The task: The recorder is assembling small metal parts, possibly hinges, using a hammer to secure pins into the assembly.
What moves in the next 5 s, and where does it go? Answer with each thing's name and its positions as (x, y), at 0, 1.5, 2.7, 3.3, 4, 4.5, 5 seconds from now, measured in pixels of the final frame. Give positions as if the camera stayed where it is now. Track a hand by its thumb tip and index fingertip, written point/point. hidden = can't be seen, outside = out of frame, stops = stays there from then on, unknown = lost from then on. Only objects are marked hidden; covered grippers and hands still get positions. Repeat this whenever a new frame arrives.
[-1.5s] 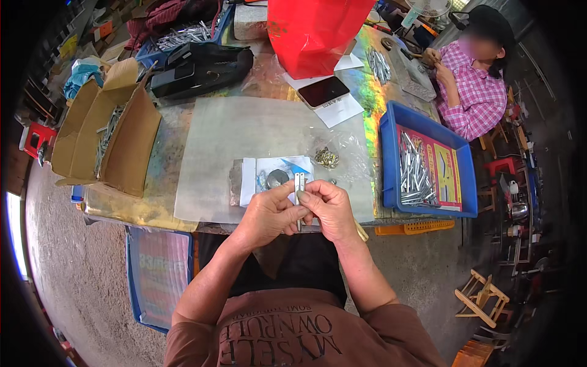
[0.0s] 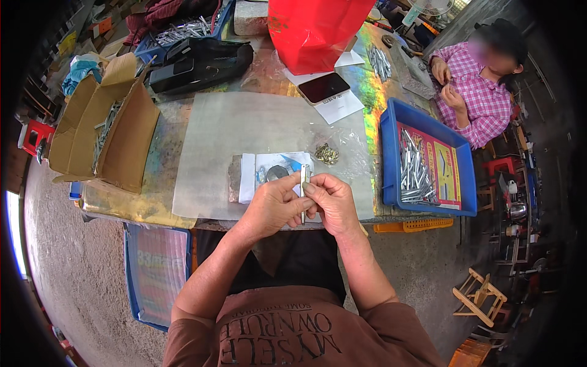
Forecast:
slim silver metal strip: (303, 193) (302, 194) (191, 165) (192, 173) stops
slim silver metal strip: hidden (307, 192) (355, 158) hidden hidden (362, 157) (362, 157)
left hand: (311, 201)/(313, 181) (310, 203)/(311, 182) (194, 175)/(187, 167) (188, 171)/(181, 161) (120, 151)/(122, 142) (120, 166)/(117, 159) (112, 162)/(111, 158)

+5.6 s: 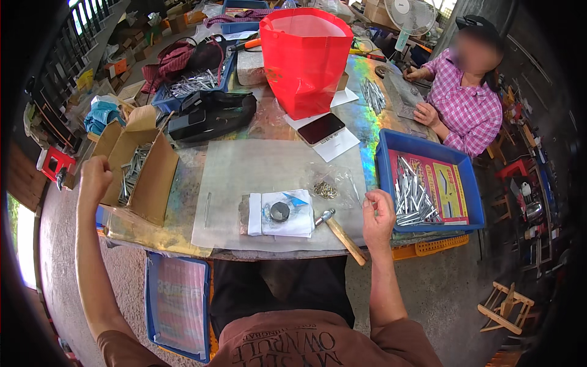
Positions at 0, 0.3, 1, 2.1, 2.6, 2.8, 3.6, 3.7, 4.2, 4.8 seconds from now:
slim silver metal strip: hidden (167, 197) (279, 245) (261, 248) (269, 246) (270, 247) (275, 250) (276, 249) (278, 246) (274, 243)
tiny metal pin: hidden hidden hidden hidden hidden (334, 194) (315, 209) (312, 214) (294, 246) (286, 251)
left hand: (103, 171)/(105, 168) (145, 214)/(149, 214) (258, 253)/(258, 238) (273, 252)/(274, 246) (277, 257)/(278, 251) (277, 257)/(279, 251) (284, 258)/(287, 256) (285, 257)/(288, 257) (286, 255)/(290, 255) (283, 252)/(285, 258)
right hand: (367, 201)/(369, 196) (346, 212)/(346, 206) (305, 234)/(299, 238) (332, 196)/(334, 195) (334, 191)/(337, 191) (335, 190)/(334, 188) (322, 212)/(317, 208) (318, 215)/(314, 212) (303, 233)/(301, 234) (291, 252)/(291, 248)

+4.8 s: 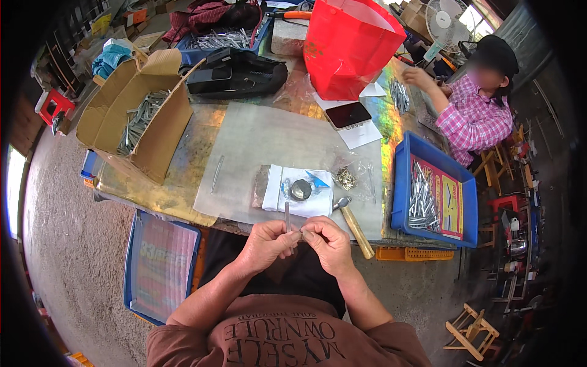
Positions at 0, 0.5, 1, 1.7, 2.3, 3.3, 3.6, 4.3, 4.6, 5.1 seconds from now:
slim silver metal strip: (288, 223) (279, 219) (279, 220) (281, 223) (284, 187) (297, 187) (304, 186) (307, 187) stops
wooden-handled ball-peen hammer: (355, 228) (355, 228) (355, 228) (355, 228) (355, 228) (356, 227) (374, 221) (396, 175) (362, 182) (358, 193)
left hand: (297, 234)/(296, 240) (288, 223)/(291, 226) (284, 222)/(290, 221) (288, 224)/(291, 221) (295, 190)/(296, 193) (305, 191)/(304, 190) (308, 193)/(306, 190) stops
right hand: (305, 234)/(305, 231) (306, 236)/(306, 240) (305, 237)/(303, 244) (306, 231)/(303, 236) (327, 227)/(321, 230) (355, 238)/(364, 228) (368, 234)/(372, 227) (397, 206)/(410, 166) (381, 213)/(380, 173) (375, 219)/(373, 183)

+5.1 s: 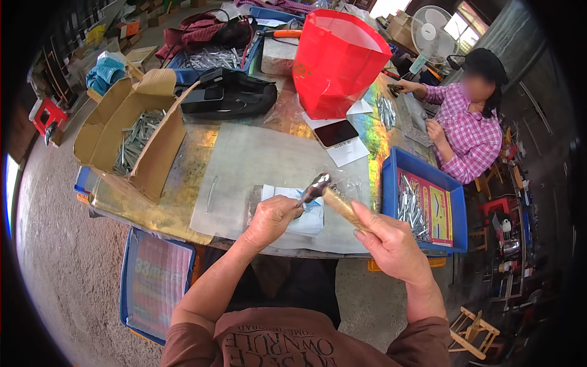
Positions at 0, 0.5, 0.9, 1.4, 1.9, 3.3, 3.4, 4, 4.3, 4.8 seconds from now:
slim silver metal strip: (360, 198) (360, 198) (360, 198) (358, 195) (364, 191) (312, 239) (312, 239) (311, 231) (315, 218) (321, 212)
slim silver metal strip: (296, 206) (282, 191) (275, 187) (285, 200) (286, 211) (307, 240) (307, 240) (305, 232) (309, 219) (315, 213)
wooden-handled ball-peen hammer: (345, 209) (352, 241) (347, 239) (351, 244) stops
left hand: (300, 211)/(297, 208) (291, 198)/(290, 200) (284, 189)/(287, 194) (296, 207)/(297, 209) (297, 223)/(298, 216) (311, 256)/(311, 231) (311, 256)/(311, 231) (313, 243)/(313, 222) (318, 229)/(321, 218) (326, 224)/(325, 207)
right hand: (361, 232)/(358, 199) (355, 251)/(351, 235) (347, 248)/(349, 240) (364, 195)/(365, 195) (364, 194)/(367, 194) (314, 239)/(310, 239) (314, 239)/(310, 239) (312, 230)/(308, 231) (316, 214)/(311, 218) (323, 208)/(317, 210)

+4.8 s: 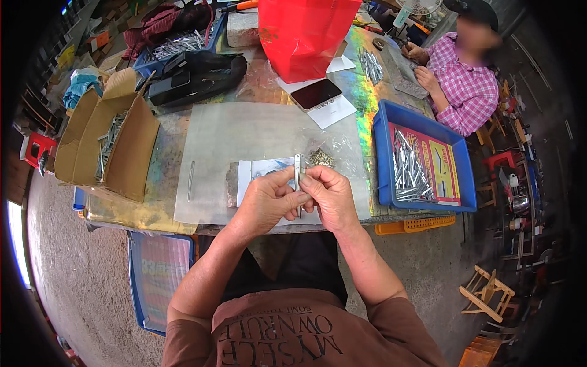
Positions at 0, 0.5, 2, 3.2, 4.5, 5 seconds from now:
slim silver metal strip: (302, 181) (302, 183) (333, 175) hidden (349, 161) (349, 161)
slim silver metal strip: (297, 183) (297, 185) (287, 186) (187, 178) (190, 183) (190, 183)
left hand: (310, 194)/(309, 174) (308, 195)/(307, 175) (297, 200)/(295, 175) (188, 187)/(182, 187) (110, 156)/(113, 152) (115, 185)/(118, 183)
right hand: (305, 176)/(299, 180) (305, 177)/(300, 181) (335, 163)/(331, 166) (361, 153)/(360, 149) (366, 184)/(366, 177) (351, 197)/(350, 191)

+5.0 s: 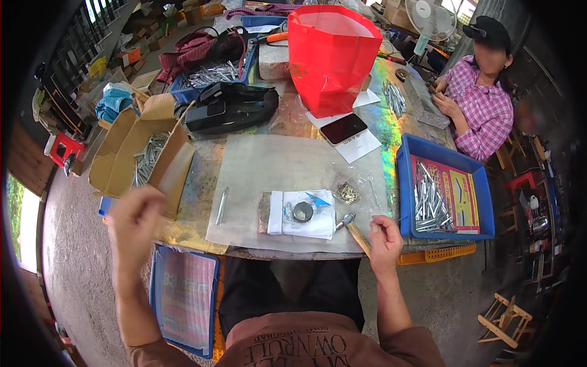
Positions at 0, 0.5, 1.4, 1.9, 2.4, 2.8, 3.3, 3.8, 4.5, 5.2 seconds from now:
slim silver metal strip: hidden (308, 253) (304, 261) (276, 244) (278, 243) (286, 248) (289, 251) (292, 254) (294, 255) (302, 251)
tiny metal pin: hidden hidden hidden hidden hidden hidden hidden hidden (354, 199) (339, 223)
left hand: (156, 202)/(159, 200) (289, 270)/(289, 262) (314, 262)/(314, 248) (277, 239)/(285, 244) (286, 243)/(289, 242) (295, 250)/(300, 248) (297, 252)/(302, 251) (299, 255)/(304, 255) (300, 256)/(305, 256) (309, 253)/(313, 251)
right hand: (374, 226)/(373, 221) (323, 241)/(315, 236) (328, 241)/(319, 245) (355, 201)/(357, 201) (353, 198)/(354, 197) (354, 198)/(355, 197) (354, 202)/(355, 201) (356, 203)/(355, 201) (358, 200)/(357, 196) (348, 214)/(345, 217)

